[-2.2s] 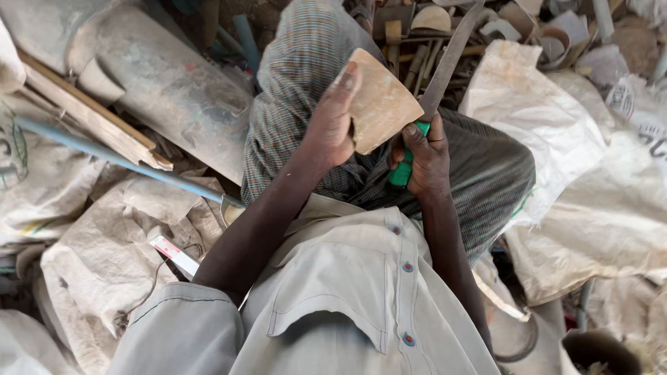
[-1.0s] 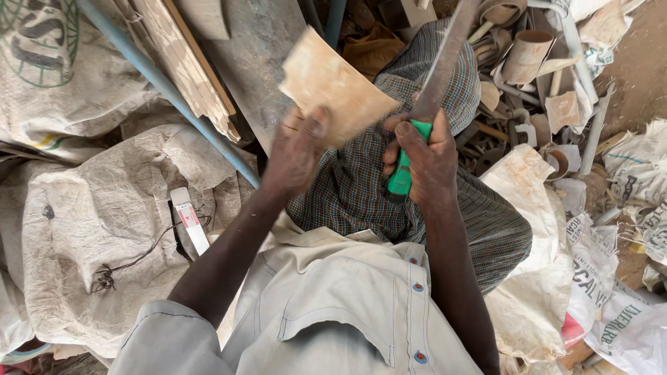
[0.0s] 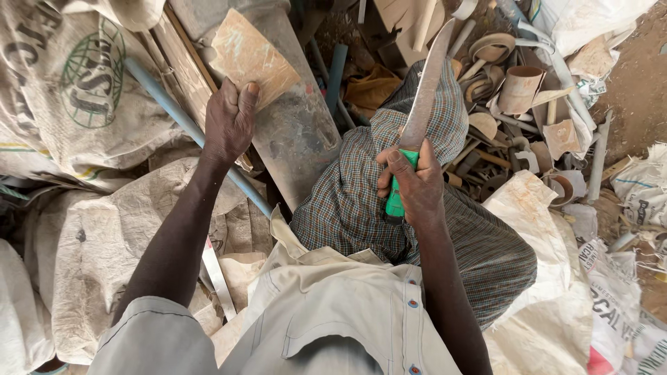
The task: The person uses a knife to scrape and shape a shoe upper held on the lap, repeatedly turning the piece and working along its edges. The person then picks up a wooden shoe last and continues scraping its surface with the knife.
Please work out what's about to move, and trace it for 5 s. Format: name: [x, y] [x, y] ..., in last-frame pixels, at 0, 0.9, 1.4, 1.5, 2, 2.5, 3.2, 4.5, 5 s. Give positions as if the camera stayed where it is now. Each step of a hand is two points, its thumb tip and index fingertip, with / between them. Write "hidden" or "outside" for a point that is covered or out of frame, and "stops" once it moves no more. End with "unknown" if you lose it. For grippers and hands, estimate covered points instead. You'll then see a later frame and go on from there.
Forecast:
knife with green handle: [417, 125] [414, 123] [429, 129] [429, 125] [430, 126] [434, 129] [415, 154] hidden [425, 176]
curved tan plastic fragment: [252, 60] [358, 120] [375, 120] [377, 115] [377, 120] [379, 122] [372, 147] hidden [402, 153]
long worn wood-coloured slat: [193, 81] [193, 81] [188, 65] [186, 62] [142, 49] [145, 52] [129, 64] hidden hidden
left hand: [252, 82]/[241, 103] [337, 129]/[341, 126] [268, 147]/[230, 142] [268, 148]/[226, 142] [189, 133]/[193, 131] [205, 76]/[194, 73] [165, 77]/[119, 49] unknown
right hand: [397, 151]/[400, 137] [387, 148]/[394, 138] [403, 148]/[410, 136] [404, 149]/[412, 133] [407, 147]/[414, 139] [404, 151]/[410, 145] [396, 171]/[395, 163] unknown

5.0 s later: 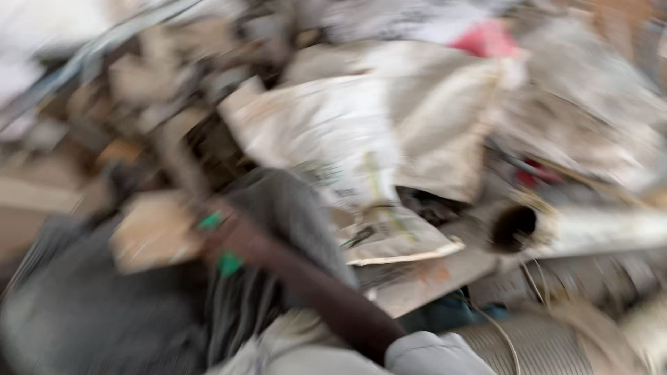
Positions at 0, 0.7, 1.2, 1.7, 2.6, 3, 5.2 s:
knife with green handle: [203, 206] [212, 152] [214, 142] [206, 159] [158, 184] [42, 289] [43, 268]
curved tan plastic fragment: [156, 231] [180, 177] [182, 169] [181, 183] [129, 216] [38, 342] [27, 320]
right hand: [214, 224]/[201, 216] [204, 179]/[204, 157] [208, 172]/[210, 147] [199, 182]/[200, 159] [160, 222]/[149, 191] [65, 324]/[64, 297] [52, 308]/[49, 276]

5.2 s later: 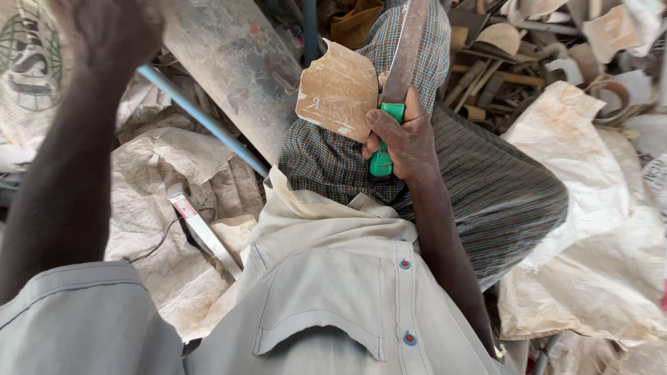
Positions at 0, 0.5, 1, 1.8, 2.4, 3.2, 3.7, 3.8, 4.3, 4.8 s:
knife with green handle: [398, 81] [396, 85] [414, 80] [403, 80] [405, 82] [338, 76] [359, 76] [404, 94] [485, 150] [516, 157]
curved tan plastic fragment: [338, 92] [339, 94] [357, 83] [342, 89] [345, 89] [302, 94] hidden hidden hidden hidden
long grey-beige plastic strip: hidden hidden [148, 29] [136, 121] [168, 117] [77, 128] [150, 83] [226, 78] [468, 88] [496, 109]
right hand: [370, 111]/[378, 83] [373, 114]/[377, 93] [387, 111]/[388, 86] [376, 111]/[383, 82] [378, 110]/[385, 81] [334, 115]/[338, 80] [342, 108]/[345, 85] [386, 118]/[384, 98] [468, 191]/[493, 168] [506, 161]/[507, 148]

